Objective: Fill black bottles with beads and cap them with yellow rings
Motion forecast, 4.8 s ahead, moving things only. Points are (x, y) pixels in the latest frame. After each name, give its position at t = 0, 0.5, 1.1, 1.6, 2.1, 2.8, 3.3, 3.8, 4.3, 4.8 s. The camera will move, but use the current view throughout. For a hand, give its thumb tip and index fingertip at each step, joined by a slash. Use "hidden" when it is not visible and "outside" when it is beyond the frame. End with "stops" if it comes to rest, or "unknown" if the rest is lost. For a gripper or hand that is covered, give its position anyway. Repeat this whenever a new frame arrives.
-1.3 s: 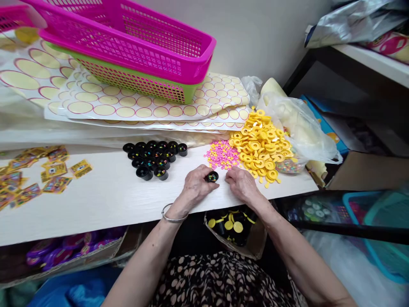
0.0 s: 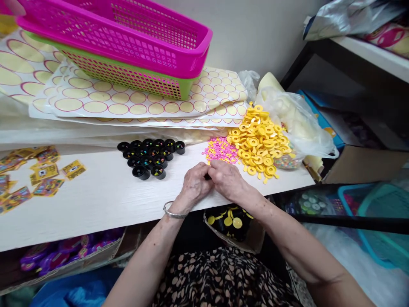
small black bottle: (208, 176) (214, 174) (216, 176) (215, 177) (217, 180) (219, 181) hidden hidden hidden hidden
yellow ring cap: hidden hidden (248, 171) (225, 174) (219, 174) (220, 176) (219, 172) (260, 229) (272, 262) (247, 228)
left hand: (213, 178)/(215, 178) (220, 183)/(218, 170) (221, 184)/(220, 176) (222, 185)/(219, 176) (213, 182)/(218, 175) (221, 168)/(221, 175) (224, 174)/(223, 173) (270, 247)/(269, 222) (272, 269)/(284, 262) (233, 231)/(232, 210)
right hand: (214, 175)/(209, 178) (252, 174)/(253, 173) (248, 173)/(250, 173) (228, 180)/(228, 171) (219, 180)/(214, 173) (222, 166)/(216, 173) (221, 168)/(221, 174) (272, 218)/(254, 217) (277, 285)/(256, 251) (244, 234)/(238, 215)

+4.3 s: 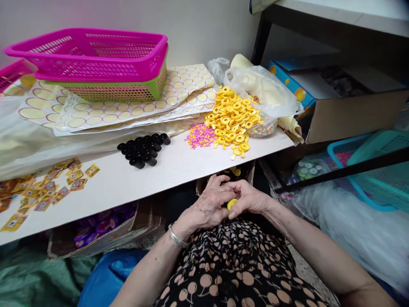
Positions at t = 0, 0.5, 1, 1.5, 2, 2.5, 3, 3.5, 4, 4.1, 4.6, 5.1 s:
small black bottle: (151, 160) (151, 160) (146, 160) (191, 158) stops
yellow ring cap: (232, 205) (225, 191) hidden hidden hidden hidden hidden hidden hidden hidden hidden hidden
left hand: (234, 210)/(242, 204) (204, 190)/(202, 175) (154, 158)/(147, 161) (194, 158)/(190, 153) (195, 161)/(192, 155) (196, 162)/(191, 154) (196, 161)/(193, 155) (197, 161)/(196, 158) (195, 162)/(196, 157) (194, 163)/(196, 157) (197, 161)/(196, 155) (199, 161)/(192, 152)
right hand: (231, 217)/(220, 200) (221, 196)/(218, 184) (228, 175)/(225, 177) (203, 145)/(201, 149) (203, 153)/(203, 157) (206, 159)/(204, 159) (206, 154)/(207, 157) (197, 151)/(196, 155) (192, 154)/(192, 160) (192, 154)/(193, 160) (199, 153)/(197, 152) (232, 155)/(227, 152)

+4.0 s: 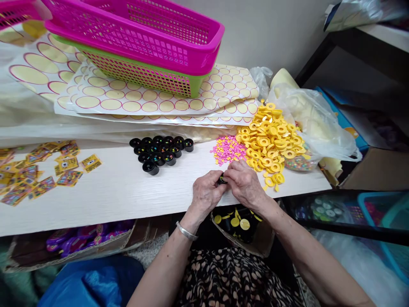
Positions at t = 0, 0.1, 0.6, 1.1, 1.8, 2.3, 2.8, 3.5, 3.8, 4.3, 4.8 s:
small black bottle: (222, 180) (222, 180) (224, 177) (223, 177) (224, 176) (230, 178) (230, 178) (226, 181) (226, 182) (226, 182) hidden
yellow ring cap: hidden hidden hidden hidden (281, 175) (287, 172) (233, 202) (227, 177) (228, 176) (227, 178) (253, 207)
left hand: (224, 185)/(227, 178) (224, 185)/(227, 179) (228, 184)/(227, 176) (229, 184)/(221, 169) (229, 182)/(223, 171) (225, 184)/(219, 170) (233, 194)/(228, 191) (224, 173)/(223, 178) (227, 171)/(224, 181) (225, 168)/(219, 182) (263, 217)/(257, 201)
right hand: (227, 176)/(224, 182) (227, 176)/(224, 183) (238, 178)/(234, 176) (271, 187)/(265, 182) (279, 175)/(283, 177) (285, 176)/(286, 177) (228, 209)/(227, 198) (225, 182)/(225, 180) (228, 175)/(223, 176) (227, 167)/(224, 174) (267, 206)/(259, 200)

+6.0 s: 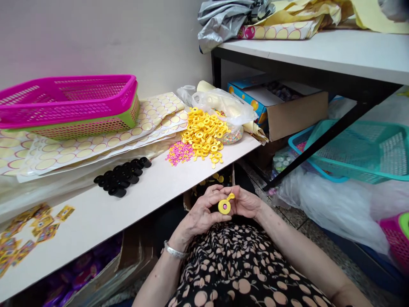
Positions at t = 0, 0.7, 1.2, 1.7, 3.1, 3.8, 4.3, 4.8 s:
small black bottle: (145, 162) (145, 162) (145, 162) (149, 162) (184, 175) (183, 175) (181, 177) (186, 175)
yellow ring cap: (224, 206) (223, 206) (209, 197) hidden hidden hidden hidden hidden
left hand: (233, 219)/(235, 199) (233, 218)/(234, 207) (154, 174)/(152, 170) (152, 163)/(148, 160) (186, 178)/(181, 172) (187, 176)/(183, 173) (184, 177)/(183, 174) (188, 177)/(184, 172)
right hand: (232, 192)/(217, 197) (222, 210)/(212, 203) (206, 200)/(206, 192) (206, 185)/(207, 185) (193, 169)/(195, 173) (181, 170)/(181, 174) (183, 173)/(180, 176) (217, 167)/(209, 167)

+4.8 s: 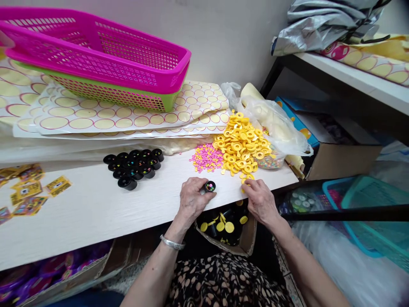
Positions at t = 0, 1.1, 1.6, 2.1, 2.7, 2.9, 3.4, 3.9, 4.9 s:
small black bottle: (210, 187) (210, 186) (209, 187) (208, 188) (211, 191) (210, 191) (215, 193) hidden hidden
yellow ring cap: (244, 181) (229, 181) (225, 180) (216, 183) (213, 185) (213, 186) (214, 188) (215, 183) (235, 212)
left hand: (214, 193)/(211, 185) (214, 193)/(210, 184) (215, 195)/(210, 185) (215, 193)/(212, 187) (212, 194)/(213, 187) (209, 185)/(212, 181) (216, 181)/(216, 182) (214, 180)/(215, 185) (242, 226)/(239, 210)
right hand: (250, 193)/(240, 189) (233, 183)/(231, 183) (223, 184)/(225, 179) (216, 188)/(217, 181) (212, 191)/(213, 189) (211, 192)/(212, 189) (216, 179)/(212, 185) (212, 185)/(212, 186) (239, 234)/(237, 214)

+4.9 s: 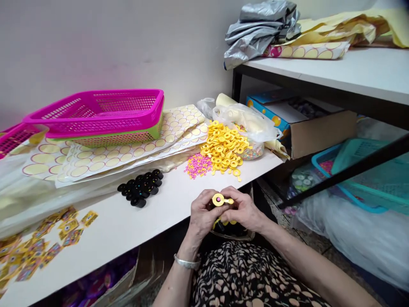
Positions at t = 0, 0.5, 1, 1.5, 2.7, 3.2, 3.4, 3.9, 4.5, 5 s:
small black bottle: (153, 190) (153, 190) (153, 190) (153, 190) (165, 189) (199, 186) stops
yellow ring cap: (219, 200) (245, 214) (231, 205) (229, 205) hidden hidden hidden hidden hidden hidden
left hand: (227, 209)/(223, 198) (252, 219)/(253, 210) (237, 209)/(237, 203) (237, 210)/(235, 203) (171, 187)/(165, 185) (202, 188)/(198, 181) (203, 188)/(199, 182) (204, 189)/(199, 181) (204, 190)/(204, 184) (202, 190)/(204, 185)
right hand: (222, 215)/(220, 201) (246, 228)/(234, 202) (230, 212)/(221, 197) (227, 214)/(220, 196) (216, 176)/(215, 181) (208, 181)/(209, 184) (210, 183)/(211, 186) (210, 183)/(210, 185) (201, 182)/(201, 186) (202, 182)/(201, 187)

